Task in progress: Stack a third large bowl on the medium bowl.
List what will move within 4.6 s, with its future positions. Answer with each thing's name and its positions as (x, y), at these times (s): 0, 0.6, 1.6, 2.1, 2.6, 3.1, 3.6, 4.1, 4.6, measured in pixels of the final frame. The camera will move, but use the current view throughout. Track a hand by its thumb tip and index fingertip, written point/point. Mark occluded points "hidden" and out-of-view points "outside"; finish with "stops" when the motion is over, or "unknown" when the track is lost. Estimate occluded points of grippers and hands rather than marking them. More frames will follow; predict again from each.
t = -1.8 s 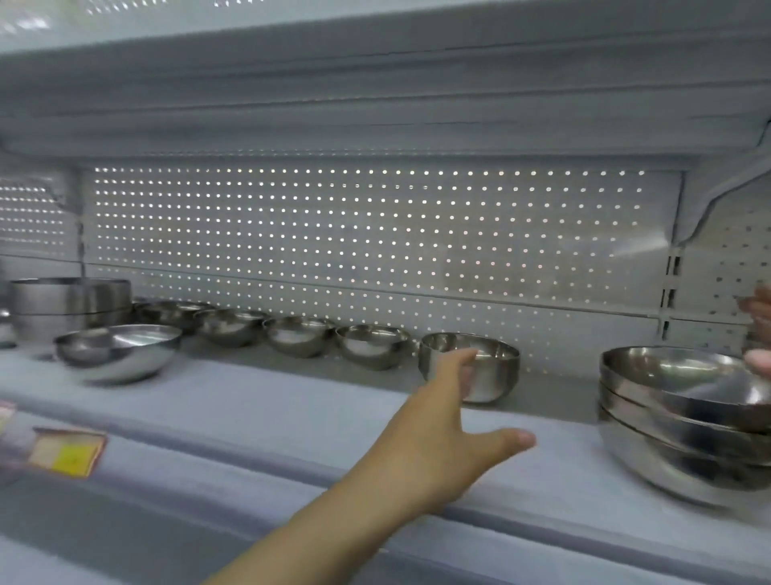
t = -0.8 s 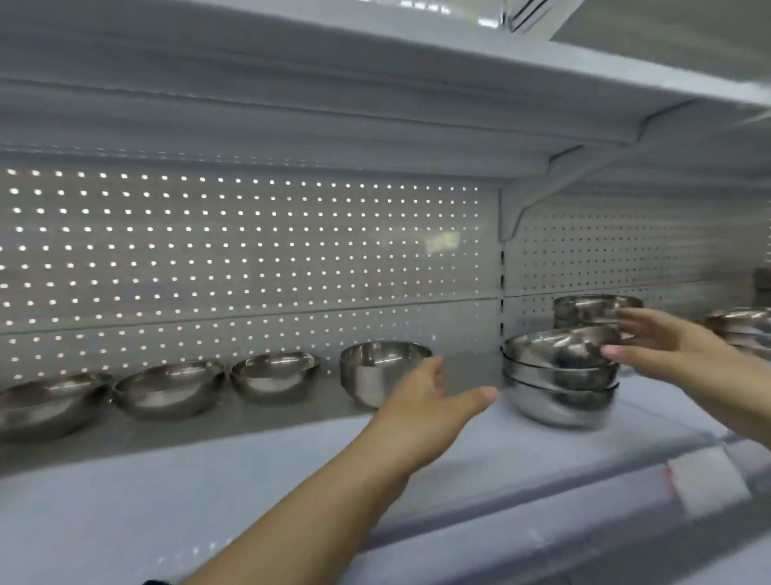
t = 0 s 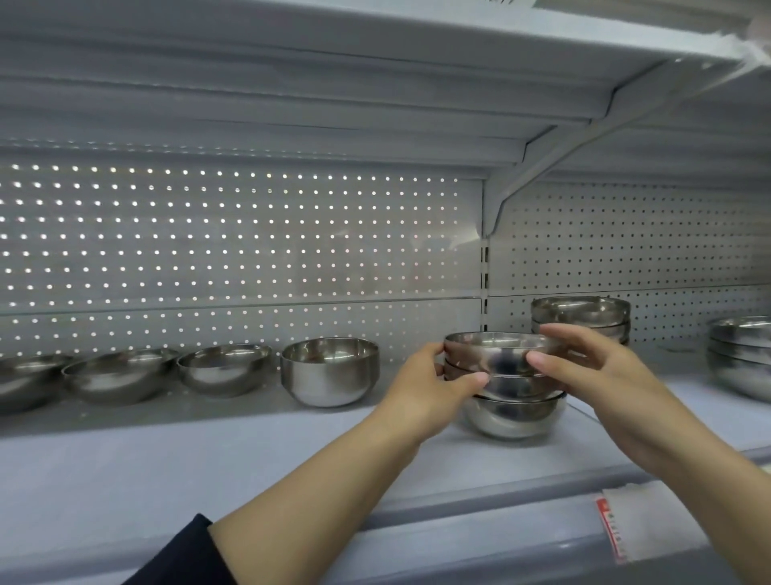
small steel bowl: hidden hidden outside outside (177, 313) (230, 342) (236, 348) (231, 346) (151, 306)
small steel bowl: (224, 369) (224, 369) (224, 369) (224, 369) (224, 369) (224, 369) (224, 369) (220, 377) (134, 341)
left hand: (486, 373)/(470, 352) (486, 365)/(450, 333) outside outside (141, 339)/(131, 275) (193, 380)/(193, 307) (199, 388)/(211, 320) (196, 383)/(207, 335) (106, 347)/(119, 292)
right hand: (529, 361)/(528, 325) (523, 357)/(533, 319) outside outside (156, 328)/(206, 279) (217, 358)/(251, 308) (229, 374)/(242, 338) (215, 363)/(237, 348) (129, 332)/(153, 310)

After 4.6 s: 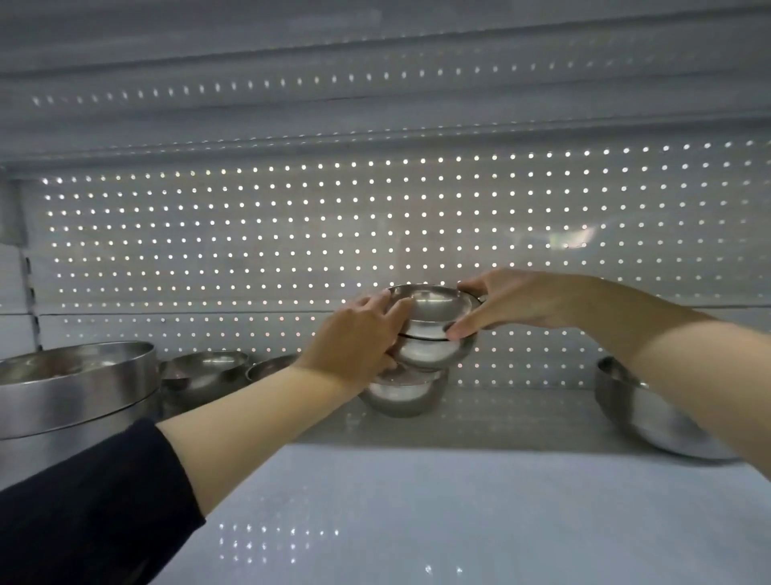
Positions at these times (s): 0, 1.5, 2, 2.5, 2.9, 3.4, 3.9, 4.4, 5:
small steel bowl: (431, 310) (399, 341) (396, 342) (403, 341) (408, 336) (411, 346) stops
small steel bowl: (432, 350) (407, 368) (416, 370) (418, 372) (418, 368) (423, 376) stops
left hand: (397, 353)/(409, 294) (360, 372)/(369, 351) (369, 405)/(391, 373) (414, 366)/(387, 354) (412, 371)/(395, 350) (415, 382)/(396, 360) (411, 379)/(395, 355) (406, 360)/(394, 353) (408, 377)/(393, 359)
right hand: (445, 341)/(439, 314) (411, 351)/(416, 350) (408, 355)/(421, 354) (399, 362)/(422, 355) (404, 357)/(426, 346) (412, 363)/(445, 347) (410, 367)/(425, 344) (411, 362)/(433, 348) (416, 363)/(438, 351)

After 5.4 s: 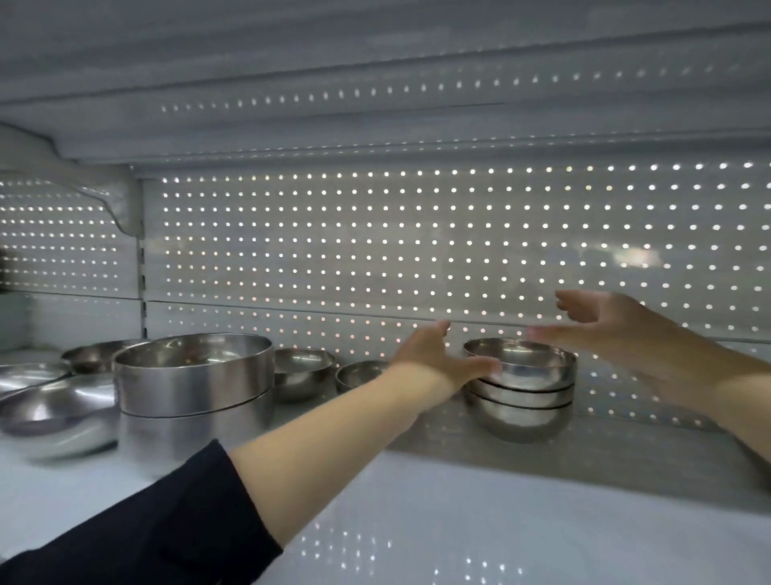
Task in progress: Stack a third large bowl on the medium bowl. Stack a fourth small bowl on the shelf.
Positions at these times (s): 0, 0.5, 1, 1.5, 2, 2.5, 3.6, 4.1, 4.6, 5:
stack of two deep steel bowls: (195, 400) (195, 400) (211, 399) (328, 357) (725, 323) outside outside outside hidden hidden
small steel bowl: (359, 375) (359, 375) (359, 375) (359, 375) (359, 375) (359, 375) (359, 375) (387, 391) (360, 369) (219, 337)
left hand: (499, 362)/(447, 312) (184, 483)/(187, 420) (165, 467)/(162, 435) (267, 436)/(288, 384) (739, 378)/(696, 360) outside (372, 470)/(369, 401) (340, 389)/(359, 369) (313, 377)/(315, 372) (137, 355)/(156, 341)
right hand: (533, 340)/(539, 287) (253, 459)/(279, 354) (202, 406)/(244, 334) (336, 363)/(359, 290) outside outside (449, 383)/(465, 278) (393, 386)/(384, 379) (362, 367)/(359, 371) (186, 341)/(196, 341)

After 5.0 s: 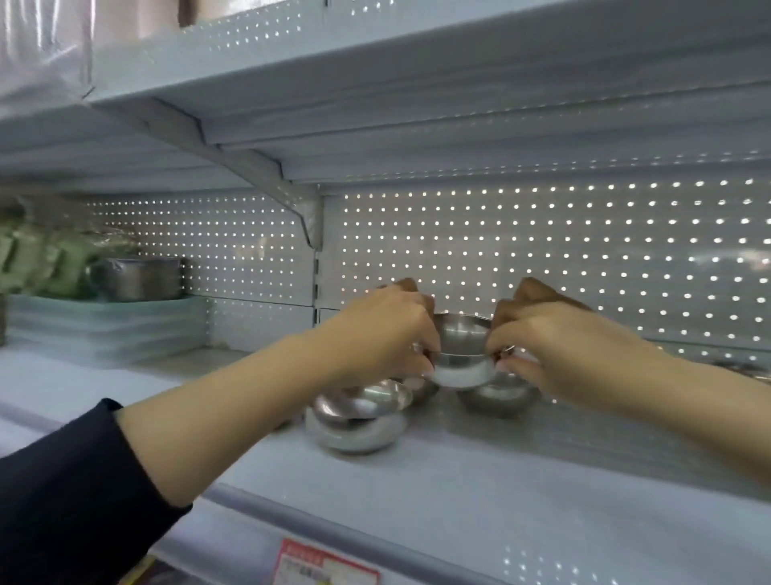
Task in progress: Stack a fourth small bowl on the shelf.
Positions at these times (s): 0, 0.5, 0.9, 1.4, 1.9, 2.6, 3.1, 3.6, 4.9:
small steel bowl: (461, 350) (364, 380) (374, 390) (349, 335) (272, 355) (284, 358) (284, 357) (516, 351) (677, 395)
small steel bowl: (357, 417) (357, 417) (360, 434) (342, 373) (267, 386) (278, 391) (279, 389) (509, 387) (662, 421)
small steel bowl: (253, 404) (253, 404) (253, 404) (253, 404) (253, 404) (263, 415) (269, 416) (503, 420) (656, 475)
left hand: (439, 367)/(442, 354) (322, 396)/(335, 388) (321, 426)/(334, 399) (289, 373)/(288, 346) (215, 391)/(223, 361) (215, 409)/(243, 362) (223, 434)/(237, 393) (448, 433)/(456, 392) (488, 398)/(497, 365)
right hand: (485, 356)/(481, 355) (364, 383)/(365, 384) (375, 411)/(370, 393) (357, 372)/(361, 353) (279, 380)/(282, 360) (294, 402)/(288, 363) (283, 402)/(282, 351) (521, 420)/(514, 324) (564, 383)/(554, 313)

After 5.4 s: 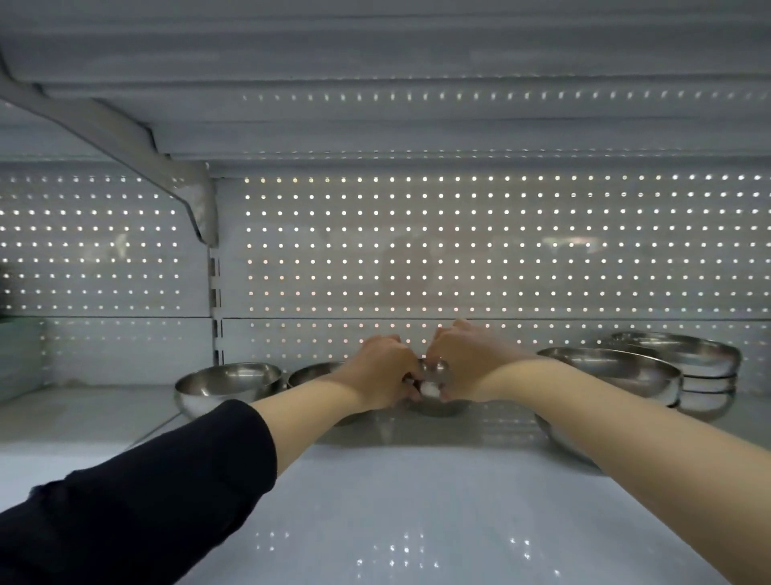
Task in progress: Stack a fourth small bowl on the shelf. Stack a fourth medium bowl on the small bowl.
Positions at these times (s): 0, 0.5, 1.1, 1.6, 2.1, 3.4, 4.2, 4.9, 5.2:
small steel bowl: (434, 385) (343, 339) (332, 368) (333, 369) (331, 369) (327, 346) (225, 347) (224, 350) (227, 353)
small steel bowl: (316, 376) (316, 376) (320, 405) (321, 404) (318, 404) (320, 379) (217, 374) (216, 378) (226, 380)
left hand: (423, 386)/(428, 375) (338, 346)/(342, 338) (305, 422)/(301, 354) (317, 412)/(294, 354) (271, 392)/(278, 365) (314, 396)/(290, 392) (191, 407)/(176, 392) (188, 403)/(173, 381) (198, 371)/(197, 322)
right hand: (429, 383)/(431, 370) (353, 346)/(362, 341) (340, 405)/(341, 365) (339, 406)/(345, 366) (337, 407)/(345, 366) (337, 377)/(343, 340) (224, 373)/(243, 332) (220, 381)/(245, 334) (229, 354)/(267, 302)

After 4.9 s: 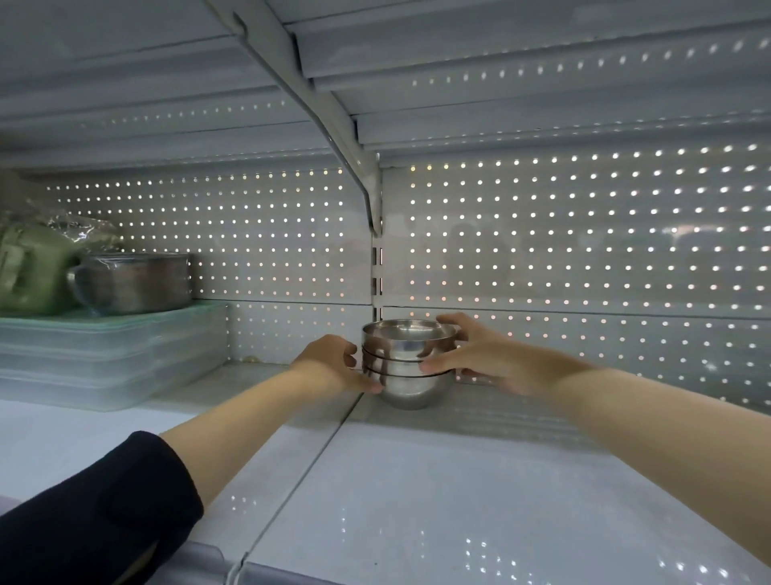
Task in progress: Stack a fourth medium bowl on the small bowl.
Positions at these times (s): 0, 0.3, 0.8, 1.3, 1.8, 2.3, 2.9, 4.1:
small steel bowl: (407, 365) (429, 368) (429, 368) hidden hidden hidden hidden hidden
left hand: (382, 388)/(360, 365) (420, 359)/(403, 310) outside unknown
right hand: (419, 369)/(425, 323) (485, 344)/(485, 291) outside unknown

